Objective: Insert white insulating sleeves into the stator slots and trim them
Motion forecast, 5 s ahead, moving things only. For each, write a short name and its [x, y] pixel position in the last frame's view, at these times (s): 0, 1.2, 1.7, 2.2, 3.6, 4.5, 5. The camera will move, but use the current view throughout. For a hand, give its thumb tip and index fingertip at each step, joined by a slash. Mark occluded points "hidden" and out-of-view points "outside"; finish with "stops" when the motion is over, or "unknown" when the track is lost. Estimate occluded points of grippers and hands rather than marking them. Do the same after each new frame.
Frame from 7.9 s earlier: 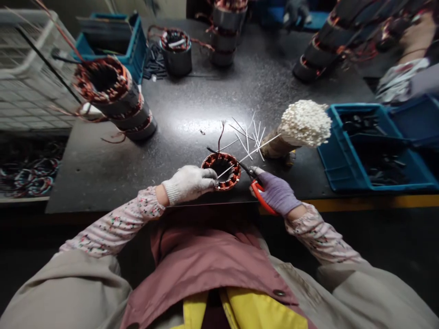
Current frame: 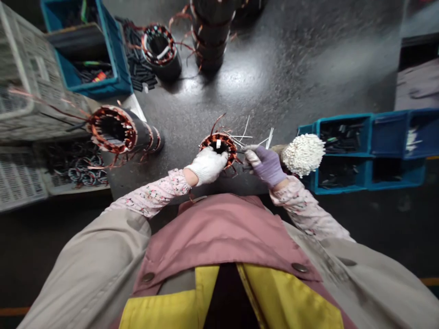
copper-wound stator: [219, 152] [211, 151] [210, 150] [212, 150] [210, 150] [206, 149] [214, 154]
left hand: [219, 166]/[223, 158] [218, 169]/[221, 153] [221, 168]/[214, 151] [222, 169]/[213, 153] [219, 169]/[213, 149] [219, 166]/[210, 152] [213, 155]/[203, 141]
right hand: [247, 148]/[243, 149] [234, 165]/[231, 162] [259, 160]/[251, 158] [242, 155]/[237, 153] [246, 156]/[240, 151] [276, 172]/[268, 165] unknown

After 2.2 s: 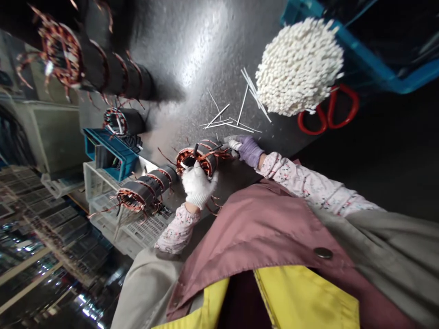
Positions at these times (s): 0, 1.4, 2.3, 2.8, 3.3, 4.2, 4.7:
copper-wound stator: [197, 161] [195, 162] [189, 166] [192, 170] [195, 170] [191, 167] [197, 164]
left hand: [214, 172]/[198, 164] [211, 174]/[194, 162] [206, 175]/[193, 167] [182, 179]/[169, 173] unknown
right hand: [227, 141]/[224, 141] [230, 139]/[224, 138] [266, 138]/[254, 134] unknown

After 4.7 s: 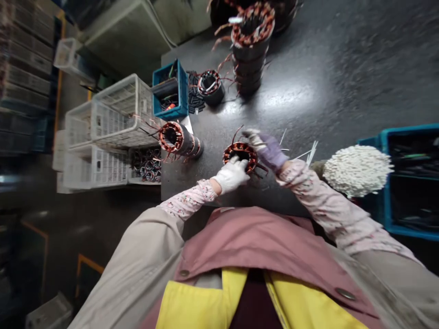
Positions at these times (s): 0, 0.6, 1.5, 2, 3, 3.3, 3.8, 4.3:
copper-wound stator: hidden [218, 128] [219, 145] stops
left hand: [245, 181]/[242, 176] [228, 142]/[229, 141] [241, 157]/[241, 154] [250, 154]/[250, 157] [234, 158]/[233, 155] [235, 158]/[233, 155] [233, 159]/[235, 157] [242, 173]/[242, 172]
right hand: [247, 134]/[240, 135] [258, 153]/[257, 150] [248, 155]/[246, 153] [248, 169]/[253, 154] [239, 171]/[237, 172] [237, 166]/[238, 166] [239, 167]/[237, 165] [244, 170]/[241, 165]

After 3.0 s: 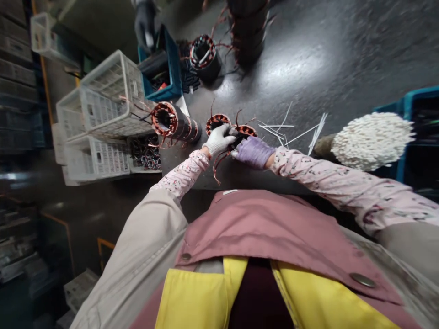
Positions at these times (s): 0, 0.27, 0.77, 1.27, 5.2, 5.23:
copper-wound stator: [244, 139] [240, 141] [237, 143] [242, 141] [251, 159] [252, 159]
left hand: [233, 140]/[232, 136] [233, 139]/[231, 136] [232, 141]/[233, 138] [241, 155]/[241, 154] unknown
right hand: [238, 153]/[236, 154] [236, 148]/[237, 148] [239, 149]/[236, 147] [244, 152]/[240, 146] [253, 172]/[252, 167] [253, 171]/[252, 166]

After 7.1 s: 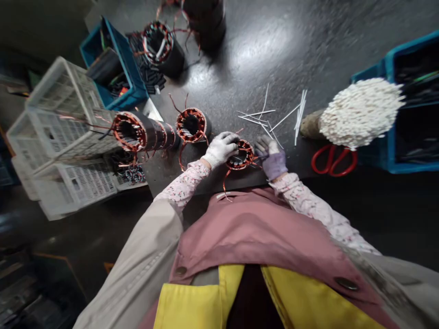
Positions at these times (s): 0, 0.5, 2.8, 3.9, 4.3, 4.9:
copper-wound stator: [239, 154] [235, 155] [242, 155] [249, 158] stops
left hand: [236, 152]/[235, 152] [256, 171]/[254, 171] [246, 168]/[247, 158] [250, 170]/[252, 157] stops
right hand: [273, 134]/[255, 133] [254, 177]/[247, 158] unknown

